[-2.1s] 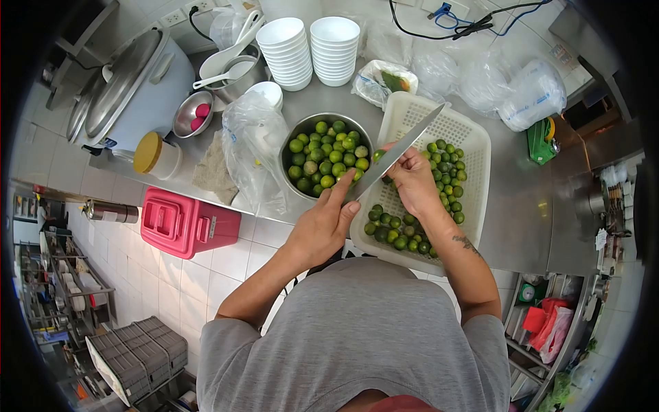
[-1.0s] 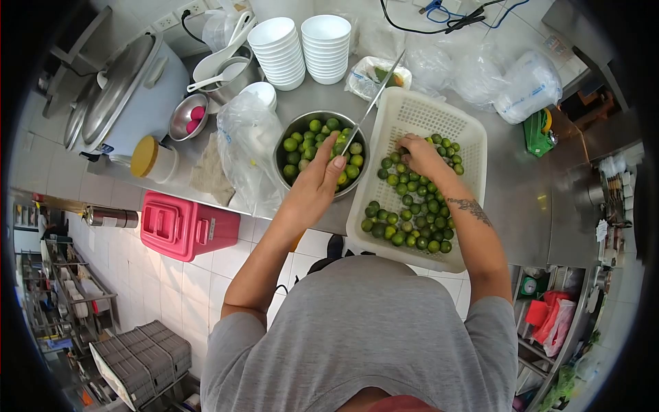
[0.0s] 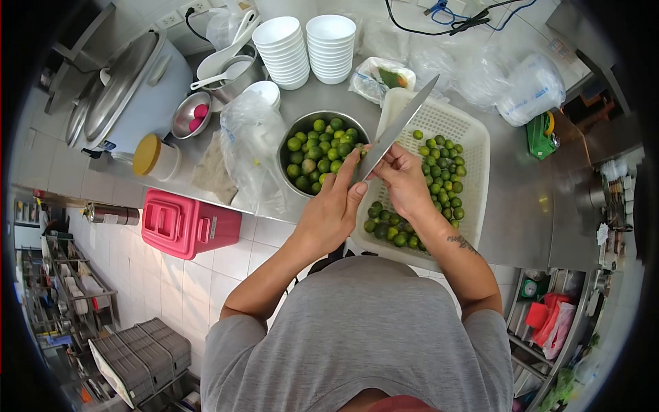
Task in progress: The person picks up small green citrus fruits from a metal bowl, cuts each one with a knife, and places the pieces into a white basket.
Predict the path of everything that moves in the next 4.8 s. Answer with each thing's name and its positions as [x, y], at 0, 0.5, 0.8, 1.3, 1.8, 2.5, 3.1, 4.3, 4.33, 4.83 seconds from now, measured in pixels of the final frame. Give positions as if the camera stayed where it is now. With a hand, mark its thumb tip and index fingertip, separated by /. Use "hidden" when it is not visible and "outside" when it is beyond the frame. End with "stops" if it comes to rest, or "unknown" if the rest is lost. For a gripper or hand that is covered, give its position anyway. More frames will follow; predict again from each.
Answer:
large kitchen knife: [383, 144] [368, 135] [353, 130] [379, 145] [386, 145] [327, 135] [384, 155] [392, 153] [392, 152] [363, 140]
small green lime: [366, 151] [344, 161] hidden hidden hidden hidden hidden hidden hidden hidden
small green lime: [417, 135] [415, 134] [414, 134] [390, 137] [370, 149] hidden hidden hidden hidden hidden
small green lime: hidden hidden hidden hidden hidden [404, 154] [391, 138] [376, 157] [375, 157] [342, 165]
left hand: [361, 185]/[351, 152] [353, 161]/[346, 159] [338, 156]/[329, 144] [356, 181]/[348, 153] [364, 184]/[353, 148] [314, 166]/[305, 155] [360, 190]/[352, 163] [369, 190]/[361, 159] [370, 188]/[362, 157] [348, 169]/[341, 153]
right hand: [370, 156]/[368, 154] [389, 134]/[384, 124] [417, 140]/[413, 133] [396, 139]/[386, 127] [376, 154]/[376, 148] [406, 162]/[397, 149] [403, 143]/[390, 129] [383, 161]/[378, 153] [381, 163]/[375, 156] [388, 139]/[378, 131]

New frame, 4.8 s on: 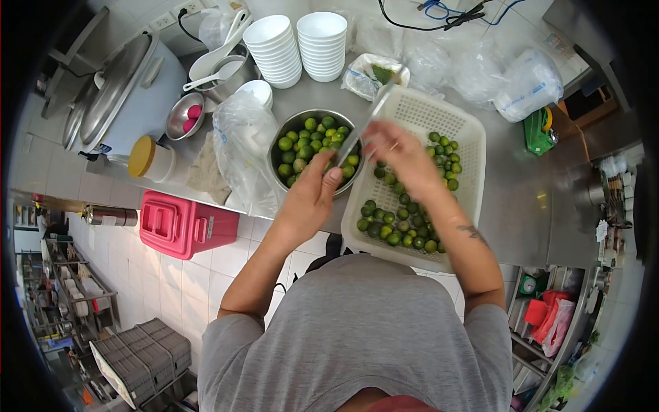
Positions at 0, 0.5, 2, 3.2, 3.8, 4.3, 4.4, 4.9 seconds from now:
large kitchen knife: [352, 139] hidden [358, 152] [375, 161] [378, 129] [335, 124] [345, 130] [365, 156]
yellow-green lime: [416, 146] [416, 146] [404, 142] [377, 146] [350, 157] hidden hidden hidden
small green lime: hidden hidden hidden hidden hidden [388, 164] [387, 165] [387, 146]

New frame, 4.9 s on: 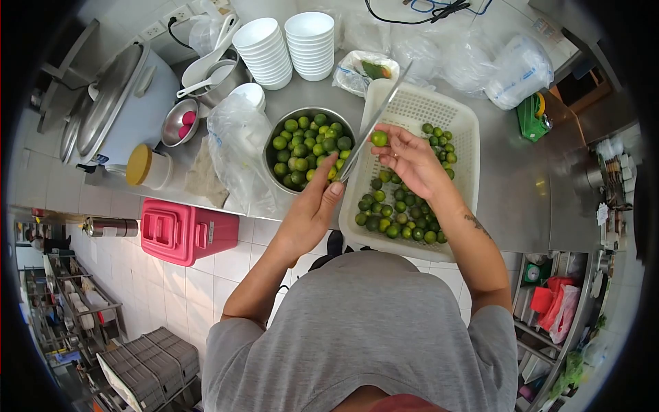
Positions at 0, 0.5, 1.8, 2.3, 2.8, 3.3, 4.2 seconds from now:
large kitchen knife: [357, 148] [381, 160] [326, 142] [377, 154] [372, 138] [374, 130] [353, 149]
small green lime: hidden hidden [385, 140] [381, 135] [357, 146] [347, 161] hidden
left hand: [340, 183]/[333, 155] [359, 196]/[350, 163] [317, 167]/[312, 143] [356, 191]/[347, 157] [354, 180]/[343, 145] [355, 168]/[344, 154] [336, 180]/[334, 156]
right hand: [389, 140]/[379, 130] [387, 149]/[382, 137] [391, 144]/[380, 134] [394, 137]/[384, 131] [368, 151]/[363, 145] [363, 162]/[358, 158] [385, 172]/[378, 161]

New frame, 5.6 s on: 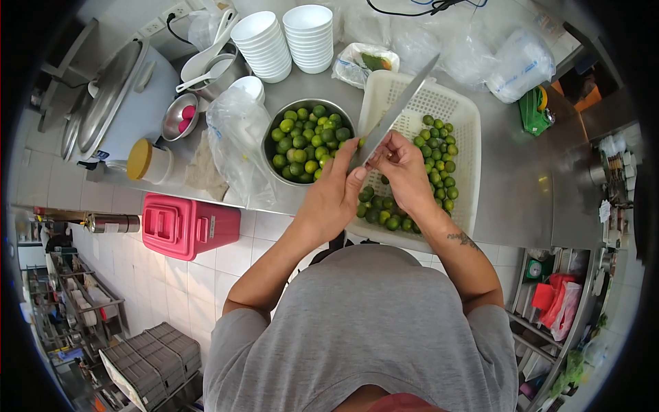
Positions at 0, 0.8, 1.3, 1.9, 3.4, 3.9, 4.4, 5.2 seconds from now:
large kitchen knife: [381, 129] [325, 110] [386, 149] [373, 118] [385, 129] [362, 119] [322, 107] [395, 145]
small green lime: hidden [380, 159] [388, 136] [344, 144] hidden hidden hidden hidden
small green lime: hidden hidden hidden hidden [362, 147] [337, 145] hidden hidden
small green lime: hidden hidden hidden hidden hidden hidden [395, 143] [379, 147]
left hand: [362, 170]/[351, 140] [312, 137]/[310, 130] [359, 182]/[353, 152] [350, 147]/[342, 136] [365, 166]/[355, 143] [345, 143]/[339, 142] [313, 137]/[305, 126] [369, 180]/[363, 152]
right hand: [368, 152]/[369, 145] [383, 167]/[377, 155] [394, 141]/[390, 130] [368, 142]/[362, 134] [369, 154]/[372, 149] [386, 139]/[378, 132] [397, 151]/[391, 140] [387, 153]/[383, 145]

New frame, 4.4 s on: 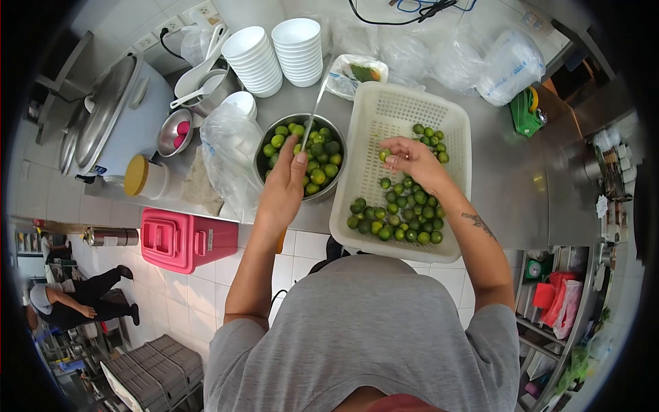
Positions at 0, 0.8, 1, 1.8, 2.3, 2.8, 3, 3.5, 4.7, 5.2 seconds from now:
large kitchen knife: [310, 123] [382, 158] [384, 152] [303, 124] [368, 150] [364, 135] [355, 134] [292, 116] [373, 143] [327, 136]
small green lime: [384, 154] [367, 160] [363, 164] hidden hidden hidden hidden hidden hidden hidden
small green lime: hidden hidden hidden [413, 126] [377, 131] [348, 149] [337, 163] hidden hidden hidden
small green lime: hidden hidden hidden hidden hidden hidden hidden [406, 151] [354, 156] [308, 162]
left hand: [302, 153]/[295, 142] [358, 194]/[352, 165] [360, 187]/[353, 163] [294, 156]/[285, 138] [347, 187]/[336, 158] [348, 176]/[336, 146] [342, 172]/[331, 153] [285, 151]/[283, 148] [350, 187]/[340, 156] [315, 164]/[308, 158]
right hand: [387, 162]/[381, 151] [375, 166]/[371, 157] [369, 171]/[365, 161] [409, 129]/[411, 119] [388, 134]/[379, 125] [355, 157]/[354, 149] [345, 168]/[345, 158] [411, 154]/[396, 145] [360, 162]/[362, 162] [377, 148]/[371, 139]

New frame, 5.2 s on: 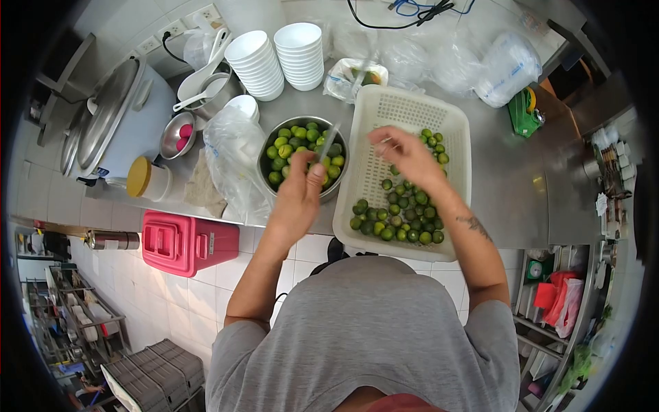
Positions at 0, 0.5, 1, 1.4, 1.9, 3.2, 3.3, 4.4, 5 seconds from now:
large kitchen knife: [331, 137] [318, 134] [379, 159] [375, 142] [328, 144] [364, 148] [363, 142] [330, 155] [377, 170]
small green lime: hidden [395, 142] [388, 136] [360, 148] hidden hidden hidden hidden hidden
small green lime: hidden hidden hidden hidden hidden hidden hidden [370, 191] [369, 167]
left hand: [319, 165]/[312, 159] [311, 163]/[297, 145] [357, 193]/[348, 166] [357, 182]/[345, 148] [318, 169]/[311, 156] [344, 186]/[334, 155] [343, 183]/[333, 153] [320, 181]/[310, 159] [355, 207]/[348, 174]
right hand: [378, 149]/[372, 140] [398, 148]/[392, 139] [396, 140]/[389, 131] [368, 153]/[365, 147] [362, 156]/[354, 147] [355, 161]/[350, 150] [351, 162]/[347, 153] [377, 191]/[366, 185] [373, 173]/[368, 162]

